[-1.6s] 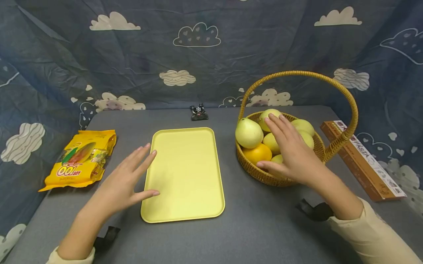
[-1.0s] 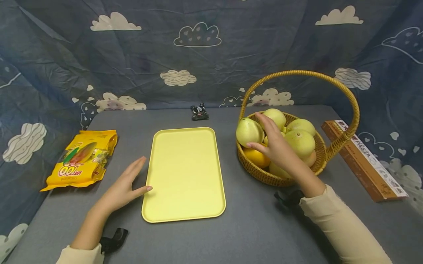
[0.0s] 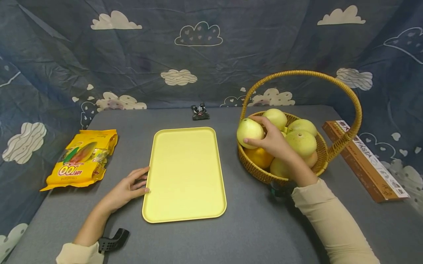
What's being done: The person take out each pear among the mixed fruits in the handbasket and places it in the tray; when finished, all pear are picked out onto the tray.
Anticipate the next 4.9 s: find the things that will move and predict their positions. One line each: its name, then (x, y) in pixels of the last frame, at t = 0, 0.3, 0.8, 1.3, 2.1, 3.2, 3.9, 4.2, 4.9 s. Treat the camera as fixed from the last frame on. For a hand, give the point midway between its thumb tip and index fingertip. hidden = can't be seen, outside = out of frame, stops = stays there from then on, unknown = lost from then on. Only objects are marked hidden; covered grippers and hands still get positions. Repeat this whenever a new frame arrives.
pale green pear: (250, 133) (241, 130) (195, 128) (179, 138) (174, 136) stops
right hand: (253, 127) (247, 126) (201, 127) (185, 136) (180, 132) (278, 138) (300, 140) stops

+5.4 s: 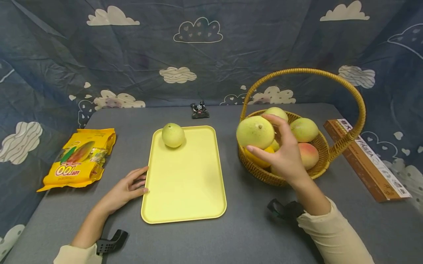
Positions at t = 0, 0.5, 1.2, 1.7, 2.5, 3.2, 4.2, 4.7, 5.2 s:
pale green pear: (255, 133) (205, 127) (200, 133) stops
right hand: (261, 132) (211, 125) (205, 130) (204, 128) (241, 130) (296, 124) (302, 127) stops

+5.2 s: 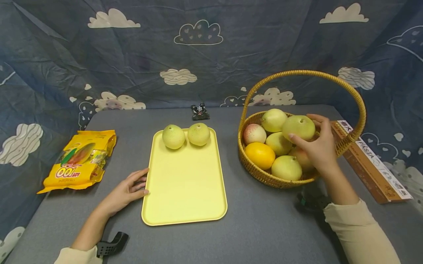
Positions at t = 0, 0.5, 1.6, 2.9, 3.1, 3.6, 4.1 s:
pale green pear: (299, 129) (228, 137) (175, 161) stops
right hand: (303, 125) (235, 135) (181, 157) (253, 128) (264, 118) (271, 114) (271, 119)

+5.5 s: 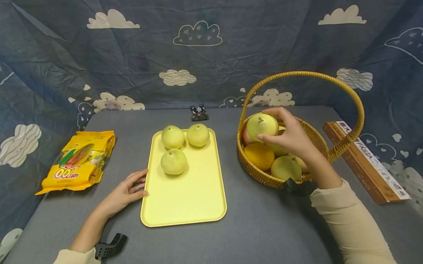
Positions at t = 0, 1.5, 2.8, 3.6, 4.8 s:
pale green pear: (262, 128) (201, 158) stops
pale green pear: (278, 147) (278, 147) (278, 147) (277, 145) (283, 133)
right hand: (266, 125) (207, 153) (286, 135) (282, 140) (288, 130)

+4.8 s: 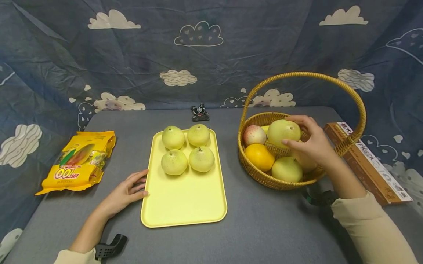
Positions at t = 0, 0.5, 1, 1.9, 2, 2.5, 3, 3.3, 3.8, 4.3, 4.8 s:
pale green pear: (284, 134) (232, 169) (186, 193) (174, 197) stops
right hand: (289, 131) (235, 164) (189, 188) (180, 190) (184, 187) (249, 159) (294, 156) (295, 159) (292, 164) (287, 166) (291, 158)

